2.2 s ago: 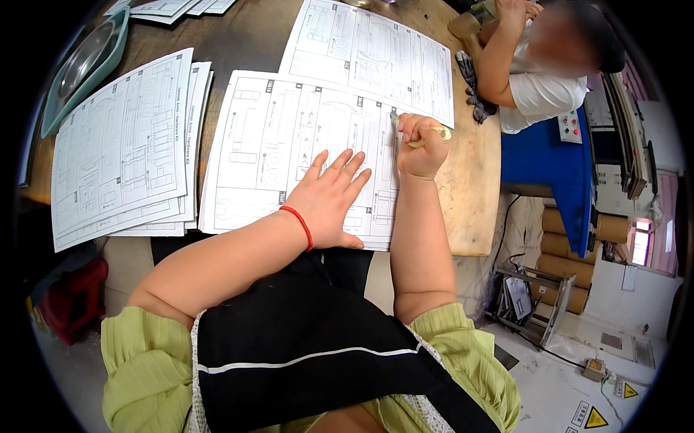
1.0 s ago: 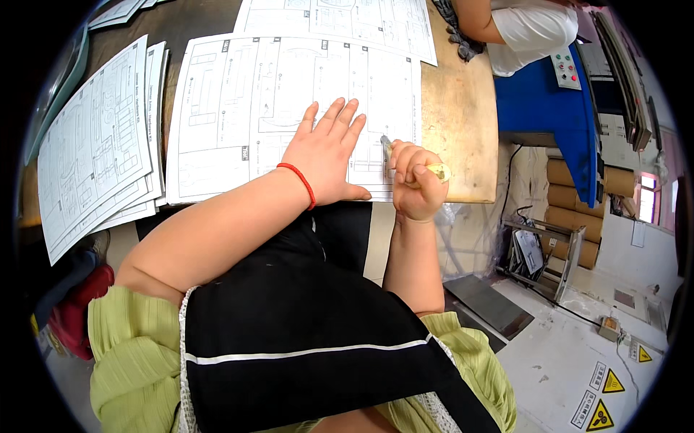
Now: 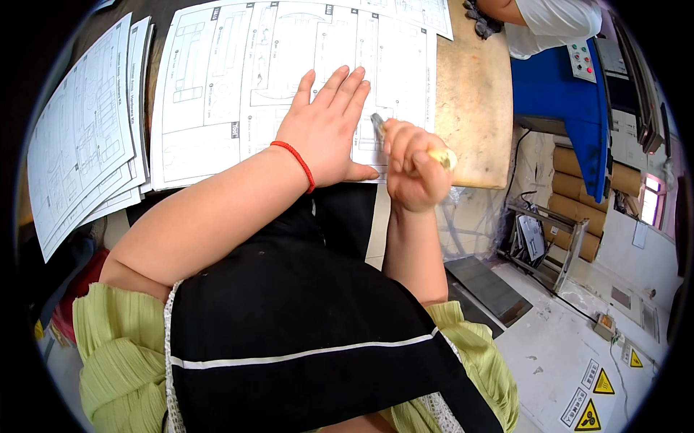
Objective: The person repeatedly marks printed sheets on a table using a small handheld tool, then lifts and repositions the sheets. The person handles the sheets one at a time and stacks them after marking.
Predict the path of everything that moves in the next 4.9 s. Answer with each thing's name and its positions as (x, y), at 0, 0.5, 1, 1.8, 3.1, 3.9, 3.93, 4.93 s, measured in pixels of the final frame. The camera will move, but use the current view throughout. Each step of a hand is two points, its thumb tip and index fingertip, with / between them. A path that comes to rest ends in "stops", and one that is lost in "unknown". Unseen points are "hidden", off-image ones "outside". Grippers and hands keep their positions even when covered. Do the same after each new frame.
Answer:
yellow-handled cutting tool: (412, 141) (389, 187) (412, 153) (369, 138) (289, 132) (425, 168) (423, 174) (379, 142)
printed diagram sheet: (293, 87) (293, 87) (297, 78) (294, 78) (272, 80) (302, 87) (300, 89) (103, 128)
left hand: (366, 167)/(363, 83) (360, 164)/(361, 83) (341, 172)/(336, 83) (284, 178)/(269, 79) (281, 169)/(264, 85) (202, 177)/(169, 120) (199, 174)/(168, 119) (41, 211)/(39, 217)
right hand: (415, 155)/(414, 169) (375, 204)/(383, 210) (412, 167)/(410, 178) (371, 151)/(371, 167) (281, 149)/(284, 161) (417, 173)/(434, 158) (413, 173)/(430, 158) (355, 146)/(355, 114)

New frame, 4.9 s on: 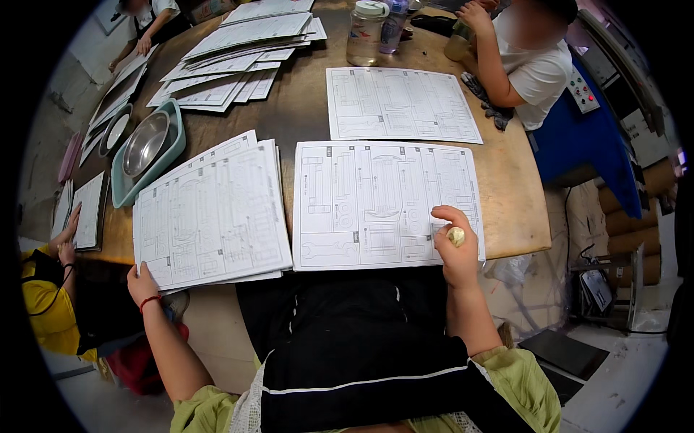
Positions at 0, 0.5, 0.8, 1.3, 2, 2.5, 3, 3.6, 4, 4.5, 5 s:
yellow-handled cutting tool: (452, 233) (453, 244) (440, 217) (391, 148) (389, 223) (479, 224) (456, 155) (460, 228) (480, 243) (470, 236) (468, 240)
printed diagram sheet: (387, 204) (384, 201) (382, 198) (373, 196) (374, 198) (385, 198) stops
left hand: (142, 260)/(135, 264) (334, 258)/(335, 220) (387, 272)/(371, 212) (391, 273)/(372, 212) (387, 270)/(364, 208) (424, 266)/(415, 204) unknown
right hand: (438, 238)/(435, 217) (435, 251)/(429, 245) (432, 221)/(435, 235) (388, 151)/(390, 164) (387, 235)/(392, 243) (479, 226)/(477, 238) (454, 160)/(458, 172) (455, 239)/(460, 246) (486, 250)/(485, 261) (467, 251)/(469, 258) (471, 251)/(472, 260)

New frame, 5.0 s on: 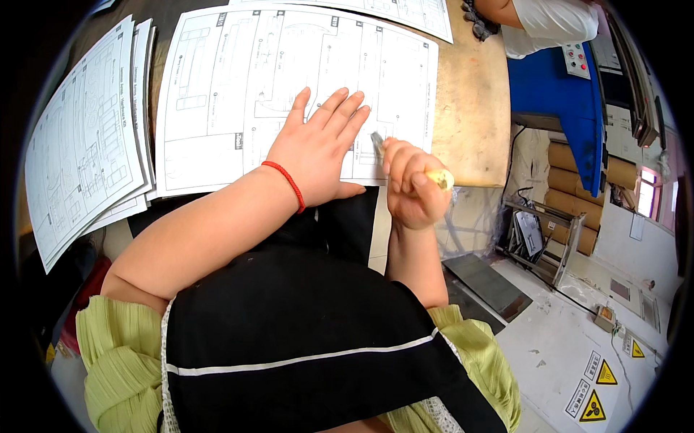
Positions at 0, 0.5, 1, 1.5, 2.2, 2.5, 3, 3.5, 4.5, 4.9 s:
yellow-handled cutting tool: (411, 161) (394, 156) (403, 196) (353, 187) (312, 178) (315, 190) (289, 156) (352, 188) (406, 159) (382, 158)
printed diagram sheet: (296, 90) (296, 90) (297, 93) (292, 90) (282, 95) (278, 96) (277, 90) (280, 90) (162, 103) (92, 136)
printed diagram sheet: hidden hidden hidden hidden hidden hidden hidden hidden (327, 96) (291, 91)
left hand: (357, 183)/(363, 109) (353, 179)/(361, 105) (339, 186)/(344, 104) (286, 184)/(270, 95) (287, 176)/(271, 96) (289, 177)/(268, 95) (284, 171)/(268, 93) (260, 179)/(234, 99) (63, 171)/(56, 171) unknown
right hand: (413, 180)/(411, 191) (378, 174)/(382, 180) (397, 218)/(398, 224) (349, 208)/(352, 216) (296, 199)/(302, 208) (309, 210)/(313, 221) (276, 177)/(283, 190) (345, 196)/(340, 200) (392, 159)/(404, 127) (357, 160)/(353, 138)

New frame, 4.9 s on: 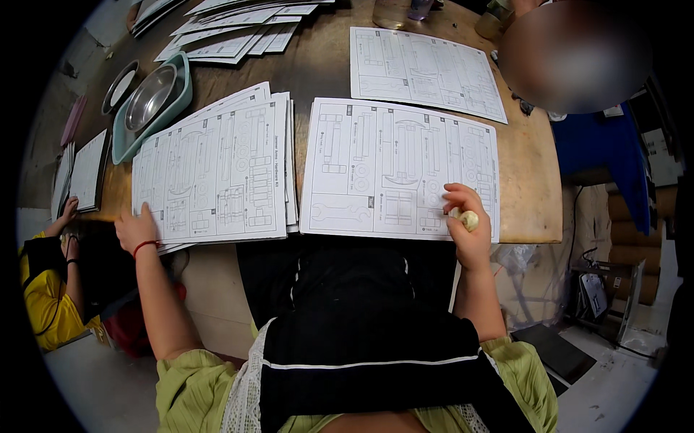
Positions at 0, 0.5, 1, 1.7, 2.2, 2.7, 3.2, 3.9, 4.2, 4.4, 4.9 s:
yellow-handled cutting tool: (465, 216) (454, 176) (411, 114) (405, 189) (494, 194) (479, 131) (476, 184) (492, 213) (481, 219) (481, 250) (481, 213)
printed diagram sheet: (400, 168) (395, 165) (387, 162) (386, 161) (396, 163) (392, 170) stops
left hand: (140, 204)/(125, 203) (395, 240)/(378, 172) (399, 241)/(382, 174) (396, 237)/(378, 170) (432, 238)/(429, 174) (444, 247)/(451, 194) stops
right hand: (448, 219)/(445, 203) (443, 181)/(448, 195) (407, 115)/(410, 128) (400, 202)/(404, 211) (498, 197)/(493, 209) (479, 131)/(479, 144) (468, 190)/(473, 203) (494, 224)/(492, 234) (470, 233)/(474, 237) (473, 260)/(477, 263) (483, 222)/(480, 233)

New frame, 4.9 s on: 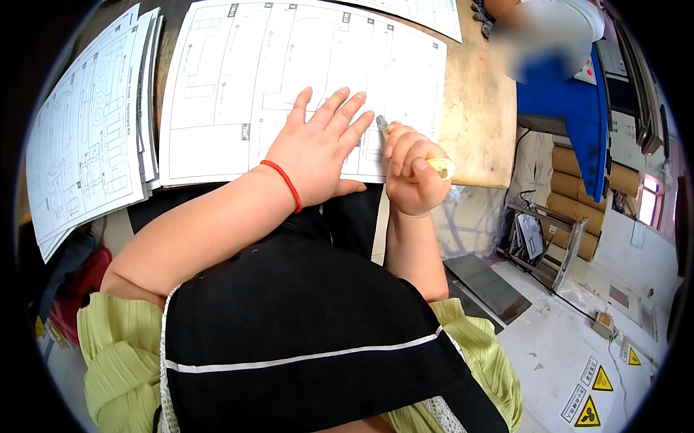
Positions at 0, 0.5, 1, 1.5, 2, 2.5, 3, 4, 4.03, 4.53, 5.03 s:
yellow-handled cutting tool: (414, 148) (392, 194) (408, 183) (335, 114) (329, 178) (307, 117) (312, 177) (436, 148) (437, 148) (405, 137) (389, 121)
printed diagram sheet: (304, 87) (299, 84) (296, 76) (280, 67) (280, 67) (280, 67) (280, 67) (201, 64) (176, 69) (83, 125) (76, 136)
printed diagram sheet: hidden hidden hidden hidden hidden hidden hidden (362, 67) (362, 67) (252, 70) (262, 65)
left hand: (358, 181)/(370, 111) (356, 180)/(366, 110) (275, 172)/(273, 94) (291, 162)/(275, 86) (292, 157)/(271, 84) (290, 159)/(269, 83) (280, 157)/(261, 81) (77, 156)/(76, 147) (64, 165)/(61, 159) unknown
right hand: (416, 163)/(411, 176) (381, 214)/(386, 219) (395, 201)/(396, 209) (330, 133)/(334, 146) (319, 200)/(329, 207) (298, 135)/(304, 148) (303, 204)/(310, 208) (422, 152)/(430, 127) (421, 151)/(429, 125) (378, 138)/(372, 106) (382, 131)/(388, 146)

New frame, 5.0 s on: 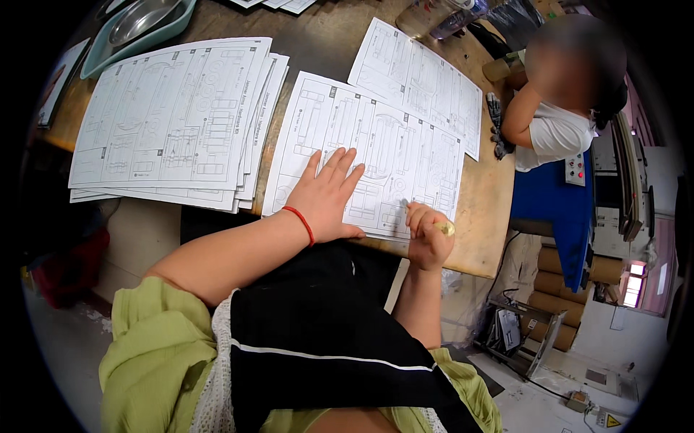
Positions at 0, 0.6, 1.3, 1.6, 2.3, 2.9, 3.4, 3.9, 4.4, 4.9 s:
yellow-handled cutting tool: (428, 218) (394, 115) (378, 190) (372, 189) (460, 194) (451, 141) (442, 206) (454, 217) (445, 253) (443, 218)
left hand: (360, 232)/(357, 164) (361, 234)/(356, 166) (359, 230)/(349, 157) (354, 229)/(348, 156) (409, 242)/(423, 186) unknown
right hand: (422, 224)/(423, 234) (385, 119)/(385, 130) (365, 199)/(370, 206) (362, 197)/(365, 206) (467, 195)/(460, 207) (442, 140)/(442, 151) (437, 214)/(437, 223) (457, 227)/(451, 236) (442, 264)/(440, 269) (436, 228)/(434, 233)

